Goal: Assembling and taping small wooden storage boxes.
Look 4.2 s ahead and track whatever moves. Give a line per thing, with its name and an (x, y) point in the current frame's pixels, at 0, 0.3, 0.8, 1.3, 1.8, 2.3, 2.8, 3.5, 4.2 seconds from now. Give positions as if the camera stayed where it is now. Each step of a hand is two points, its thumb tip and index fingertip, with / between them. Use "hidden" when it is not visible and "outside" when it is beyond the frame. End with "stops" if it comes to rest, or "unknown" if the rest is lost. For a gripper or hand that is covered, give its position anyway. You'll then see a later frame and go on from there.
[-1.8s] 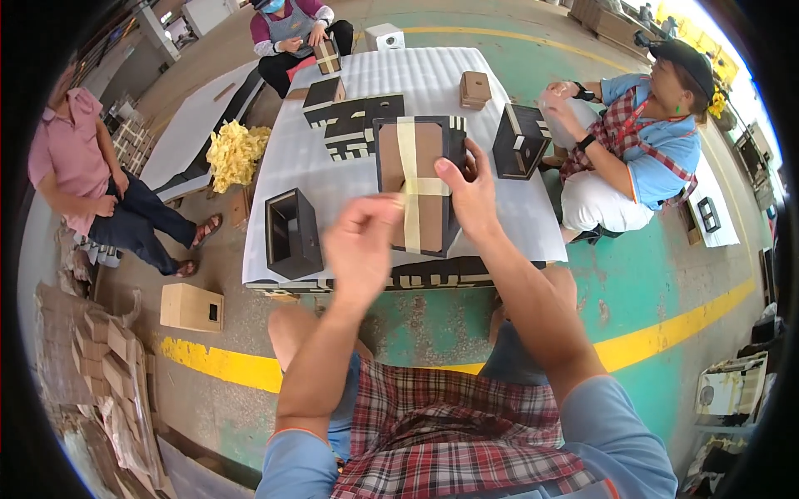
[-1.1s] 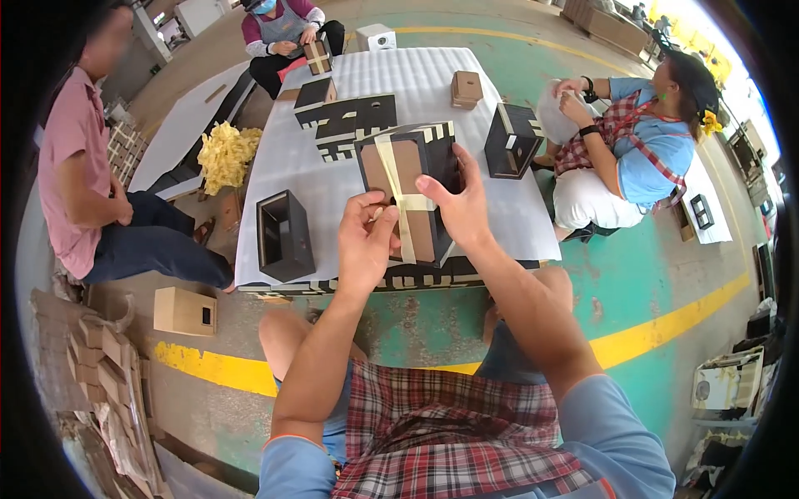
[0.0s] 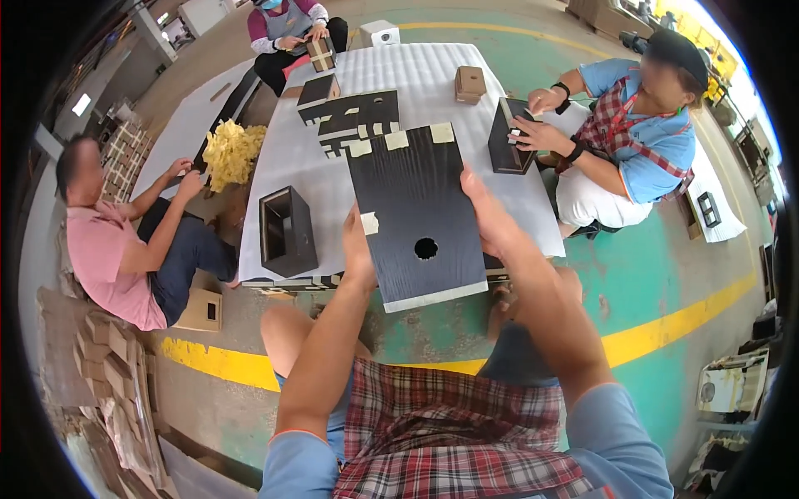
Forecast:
black wooden box: (417, 217) (426, 201) (422, 199) (420, 200) (420, 208) (420, 201) (423, 203) (422, 191) (423, 206)
crossed masking tape strips: (370, 223) (384, 208) hidden hidden hidden hidden hidden hidden hidden
long masking tape strip: (436, 297) (441, 278) (436, 269) (430, 271) (424, 280) (429, 273) (429, 276) (434, 266) (443, 284)
left hand: (366, 203)/(387, 202) (362, 186)/(371, 194) (383, 208)/(381, 209) (381, 205)/(378, 211) (378, 207)/(378, 214) (376, 211)/(375, 208) (382, 203)/(378, 208) (383, 208)/(376, 210) (382, 216)/(382, 237)
right hand: (463, 166)/(435, 166) (462, 167)/(470, 129) (434, 192)/(469, 129) (438, 179)/(466, 131) (437, 190)/(470, 142) (427, 193)/(466, 137) (437, 179)/(468, 137) (433, 180)/(470, 130) (440, 177)/(455, 136)

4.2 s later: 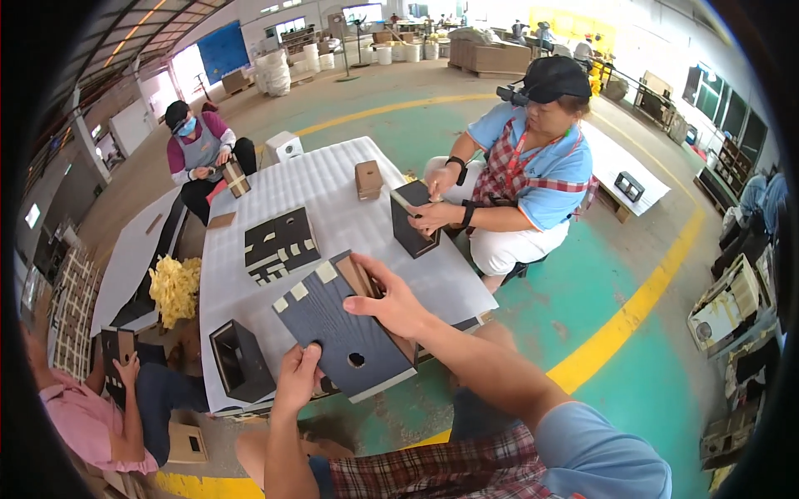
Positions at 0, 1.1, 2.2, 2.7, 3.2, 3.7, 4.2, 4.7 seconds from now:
black wooden box: (345, 327) (365, 335) (369, 303) (359, 329) (346, 378) (359, 294) (346, 296) (355, 267)
brown panel with hole: hidden hidden (324, 312) (318, 358) (315, 335) (313, 312) (308, 315) (279, 319)
crossed masking tape strips: hidden hidden (279, 294) (275, 345) (191, 326) (291, 299) (293, 323) (261, 330)
long masking tape strip: (382, 385) (415, 382) (414, 371) (408, 388) (402, 376) (396, 363) (386, 364) (398, 331)
left hand: (314, 343)/(321, 358) (338, 378)/(337, 391) (202, 360)/(202, 355) (270, 336)/(275, 324) (186, 342)/(186, 335) (263, 322)/(273, 343) (305, 331)/(300, 325) (280, 329)/(266, 317)
right hand: (347, 303)/(355, 257) (359, 320)/(347, 263) (399, 250)/(364, 259) (373, 281)/(363, 268) (348, 368)/(312, 312) (375, 239)/(354, 254) (368, 242)/(340, 258) (391, 225)/(354, 235)

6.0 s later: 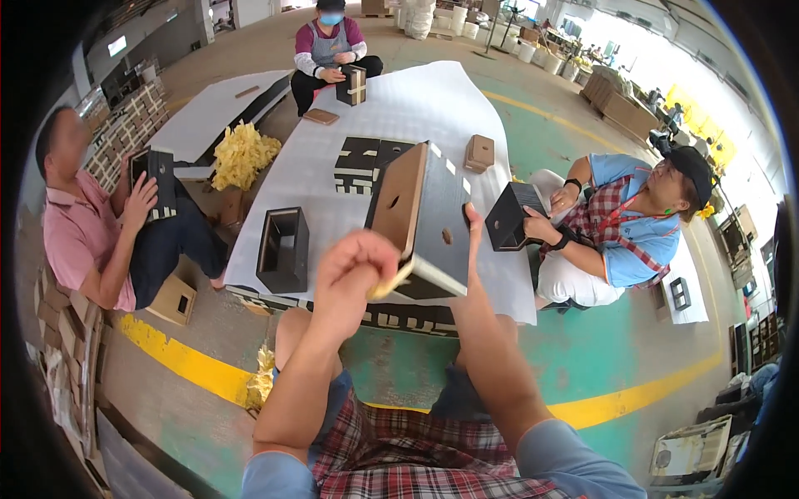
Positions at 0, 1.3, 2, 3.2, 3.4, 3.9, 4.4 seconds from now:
black wooden box: (424, 222) (448, 227) (470, 235) (438, 261) (448, 257) (462, 260) (469, 232)
brown panel with hole: (397, 203) (355, 272) (246, 432) hidden hidden hidden (262, 432)
brown panel with hole: hidden hidden hidden (469, 270) (448, 255) (415, 266) (208, 391)
long masking tape strip: (439, 277) (470, 296) (509, 277) (404, 346) hidden hidden hidden
left hand: (376, 270)/(385, 259) (380, 287)/(371, 278) (248, 430)/(242, 432) (385, 241)/(407, 251) (389, 244)/(383, 247) (431, 289)/(405, 281) (224, 397)/(217, 398)
right hand: (475, 205)/(424, 195) (484, 198)/(468, 196) (513, 202)/(489, 210) (488, 241)/(446, 240) (484, 229)/(441, 233) (479, 213)/(475, 228) (514, 204)/(506, 205)

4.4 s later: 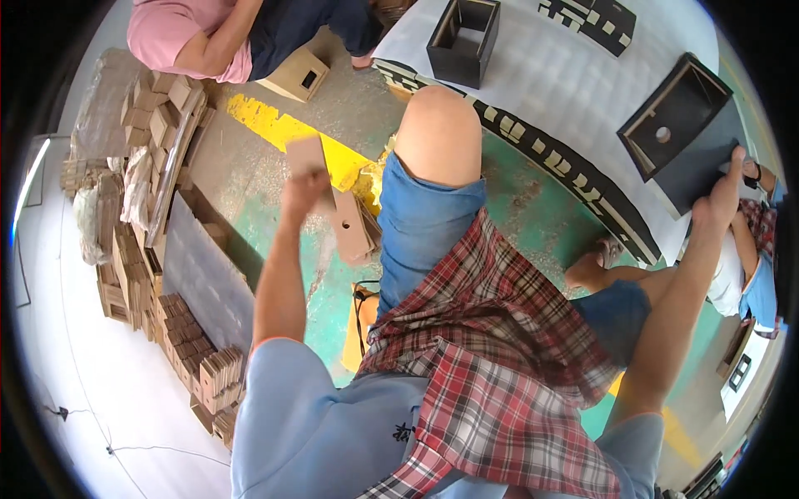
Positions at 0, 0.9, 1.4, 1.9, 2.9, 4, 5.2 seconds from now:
black wooden box: (684, 135) (670, 111) (706, 112) (699, 112) (699, 128) (695, 128) (663, 194)
long masking tape strip: hidden (639, 153) (644, 126) (633, 125) (639, 148) (637, 156) (611, 172)
left hand: (325, 178)/(317, 177) (628, 114)/(626, 78) (623, 85)/(634, 79) (613, 81)/(624, 82) (630, 98)/(627, 93) (629, 107)/(627, 102) (643, 151)/(621, 134)
right hand: (739, 149)/(724, 143) (721, 139)/(696, 118) (746, 152)/(727, 123) (736, 146)/(718, 124) (736, 162)/(718, 135) (731, 158)/(709, 132) (640, 179)/(666, 183)

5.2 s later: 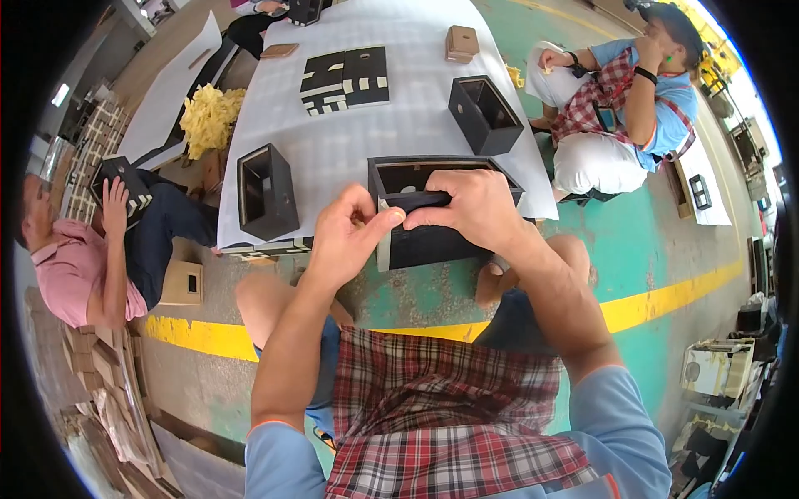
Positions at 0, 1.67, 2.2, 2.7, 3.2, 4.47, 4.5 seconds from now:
black wooden box: (439, 212) (414, 217) (412, 212) (433, 175) (420, 166) (388, 206) (386, 207)
long masking tape strip: (383, 243) (382, 253) (372, 238) (382, 199) (341, 208) (389, 283) (389, 283)
left hand: (392, 205)/(372, 208) (383, 214)/(370, 226) (372, 205)/(357, 221) (365, 217)/(350, 234) (303, 225)/(284, 241) (344, 228)/(345, 251) (353, 232)/(349, 246)
right hand: (408, 225)/(441, 198) (400, 219)/(421, 191) (392, 192)/(420, 179) (426, 139)/(447, 146) (431, 114)/(437, 134) (401, 147)/(408, 171) (404, 149)/(408, 172)

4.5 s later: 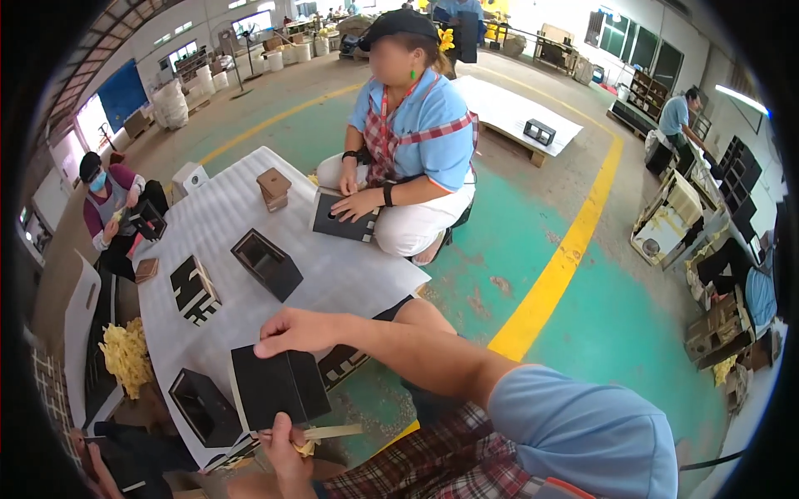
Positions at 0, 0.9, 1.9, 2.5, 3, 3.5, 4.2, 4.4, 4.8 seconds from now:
black wooden box: (280, 385) (306, 385) (304, 360) (298, 363) (297, 359) (302, 364) (285, 371) (311, 368) (298, 372)
long masking tape strip: (325, 433) (271, 398) hidden hidden hidden hidden hidden hidden (290, 416)
left hand: (274, 414)/(279, 425) (277, 384)/(267, 377) (266, 370)/(256, 373) (264, 370)/(254, 376) (265, 369)/(255, 374) (258, 375)/(254, 385) (257, 378)/(254, 377) (281, 379)/(282, 368) (286, 389)/(279, 398)
right hand: (257, 343)/(275, 352) (301, 395)/(289, 374) (283, 392)/(279, 374) (280, 394)/(276, 375) (281, 393)/(274, 371) (282, 397)/(275, 375) (282, 401)/(271, 382) (293, 393)/(271, 384) (293, 395)/(298, 374)

